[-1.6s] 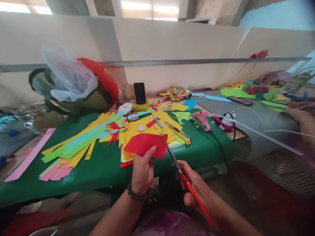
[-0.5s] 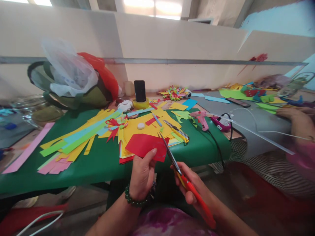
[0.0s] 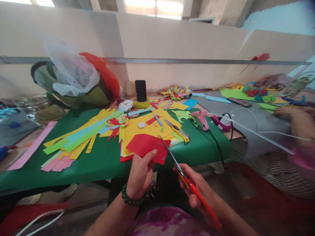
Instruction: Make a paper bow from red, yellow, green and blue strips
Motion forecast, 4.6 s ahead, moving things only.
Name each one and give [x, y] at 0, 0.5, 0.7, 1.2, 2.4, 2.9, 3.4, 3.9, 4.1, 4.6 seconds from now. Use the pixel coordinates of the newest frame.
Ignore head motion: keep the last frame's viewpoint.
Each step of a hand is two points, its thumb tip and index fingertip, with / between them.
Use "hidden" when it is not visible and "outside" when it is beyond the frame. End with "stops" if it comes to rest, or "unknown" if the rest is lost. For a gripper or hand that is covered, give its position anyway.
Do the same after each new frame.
red and yellow handled scissors: [186, 180] [190, 185] [191, 187] [193, 189] [194, 194] [195, 197] stops
red paper sheet: [147, 147] [149, 149] [150, 150] [150, 152] [152, 155] [152, 156] [155, 160] stops
left hand: [160, 148]/[153, 137] [161, 151]/[155, 141] [161, 153]/[155, 146] [162, 156]/[159, 151] [162, 162]/[157, 159] [161, 165]/[157, 158] [158, 176]/[162, 166] [162, 173]/[161, 165] [163, 174]/[161, 166] [160, 176]/[163, 162]
right hand: [195, 207]/[172, 175] [202, 216]/[178, 182] [204, 219]/[180, 184] [205, 220]/[182, 189] [190, 207]/[186, 197] [209, 227]/[183, 198] outside/[186, 202] outside/[183, 197] [207, 231]/[184, 198] [195, 227]/[186, 200]

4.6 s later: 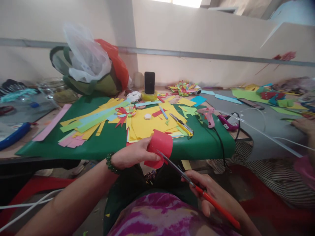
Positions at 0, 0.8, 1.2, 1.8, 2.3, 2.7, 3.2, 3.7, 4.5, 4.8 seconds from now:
red and yellow handled scissors: [193, 185] [191, 185] [192, 185] [191, 185] [191, 185] [191, 186] [191, 186] [191, 187] [189, 182] [184, 162]
red paper sheet: [160, 146] [162, 145] [164, 146] [165, 146] [165, 146] [167, 147] [168, 148] [168, 150] [168, 148] [168, 136]
left hand: [163, 161]/[166, 150] [164, 161]/[168, 146] [164, 162]/[168, 149] [164, 163]/[169, 148] [163, 164]/[171, 146] [159, 164]/[167, 140] [158, 164]/[164, 140] [159, 163]/[155, 156] [161, 156]/[155, 159] [159, 137]/[153, 139]
right hand: [191, 206]/[184, 187] [207, 208]/[178, 184] [211, 209]/[181, 186] [199, 206]/[182, 189] [207, 208]/[181, 188] [206, 214]/[181, 190] [209, 212]/[180, 189] [205, 213]/[180, 189] [198, 203]/[177, 181] [192, 174]/[174, 164]

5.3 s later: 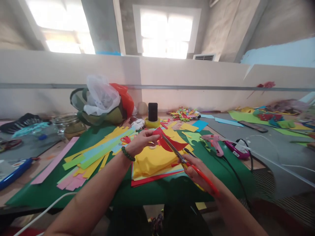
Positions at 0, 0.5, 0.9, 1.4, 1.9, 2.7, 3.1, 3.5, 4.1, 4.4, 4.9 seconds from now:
red and yellow handled scissors: [186, 163] [177, 161] [177, 163] [180, 165] [180, 167] stops
red paper sheet: [170, 143] [163, 141] [162, 144] [164, 147] [165, 149] [166, 152] [166, 152] [167, 152] [168, 153] stops
left hand: [162, 137]/[159, 139] [159, 141]/[157, 144] [158, 143]/[158, 145] [158, 146]/[159, 148] [159, 145]/[157, 149] [158, 145]/[158, 148] [159, 147]/[160, 149] [158, 146]/[157, 148] [158, 148]/[157, 149] [158, 149]/[157, 150] [158, 151]/[157, 151]
right hand: [186, 168]/[178, 165] [178, 168]/[173, 164] [179, 172]/[174, 168] [183, 175]/[178, 172] [185, 178]/[176, 169] [184, 180]/[178, 173] [182, 180]/[177, 172] [184, 179]/[177, 172] [183, 179]/[178, 174] [180, 178]/[178, 174] [179, 176]/[174, 170]

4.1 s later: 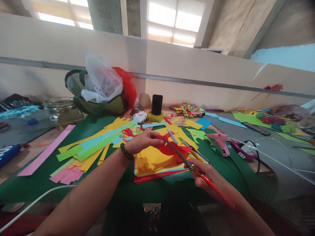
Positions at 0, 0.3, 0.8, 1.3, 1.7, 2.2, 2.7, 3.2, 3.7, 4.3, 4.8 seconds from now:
red and yellow handled scissors: [193, 169] [191, 168] [191, 168] [197, 162] [190, 148] [188, 154] [192, 162] stops
red paper sheet: [174, 149] [174, 151] [174, 151] [173, 173] stops
small red paper circle: hidden [161, 140] [160, 140] [158, 139] [150, 128] [156, 132] [159, 134] [162, 136] [162, 139] [163, 141] [162, 142]
left hand: [167, 144]/[164, 145] [167, 145]/[164, 146] [166, 147]/[164, 147] [164, 143]/[159, 145] [158, 128]/[156, 130] [161, 134]/[157, 134] [166, 138]/[159, 135] [165, 138]/[159, 134] [166, 138]/[160, 139] [166, 141]/[162, 142] [165, 141]/[161, 143]
right hand: [198, 181]/[185, 173] [195, 179]/[185, 172] [192, 178]/[181, 168] [208, 172]/[186, 164] [188, 148]/[188, 143] [188, 154]/[186, 148] [161, 133]/[161, 134] [165, 134]/[161, 134] [164, 136]/[161, 135] [162, 137]/[160, 130] [163, 138]/[161, 130]

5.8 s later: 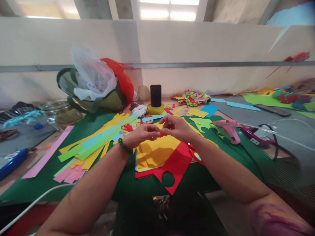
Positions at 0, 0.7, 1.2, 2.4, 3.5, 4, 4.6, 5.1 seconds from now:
red and yellow handled scissors: [194, 153] [193, 144] [205, 144] [208, 185] [211, 190] [214, 194] [212, 190] [205, 185]
small red paper circle: [160, 133] [161, 135] [161, 136] [167, 142] [167, 146] [167, 151] [166, 146] [169, 141]
left hand: [164, 134]/[161, 136] [165, 140]/[165, 136] [166, 137]/[161, 136] [170, 141]/[164, 139] [170, 146]/[163, 143] [168, 154]/[165, 149] [170, 147]/[164, 143] [173, 141]/[166, 140]
right hand: [161, 131]/[161, 125] [205, 154]/[199, 145] [211, 155]/[213, 146] [213, 218]/[202, 195] [216, 213]/[198, 194] [224, 221]/[200, 197] [226, 215]/[199, 192] [212, 202]/[192, 186]

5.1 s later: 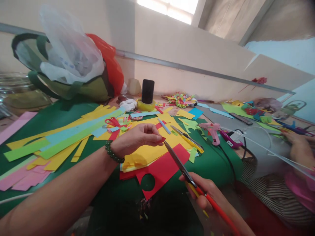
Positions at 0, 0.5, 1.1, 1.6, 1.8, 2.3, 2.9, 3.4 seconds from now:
small red paper circle: [162, 139] [162, 139] [159, 132] [163, 139] stops
left hand: [166, 139]/[158, 138] [167, 138]/[158, 138] [164, 136]/[155, 132] [166, 143]/[161, 141] stops
right hand: [202, 201]/[179, 185] [198, 199]/[179, 184] [204, 201]/[181, 187] [204, 206]/[181, 188] [202, 206]/[179, 186] [203, 205]/[185, 191] [200, 207]/[183, 190] [207, 209]/[182, 190]

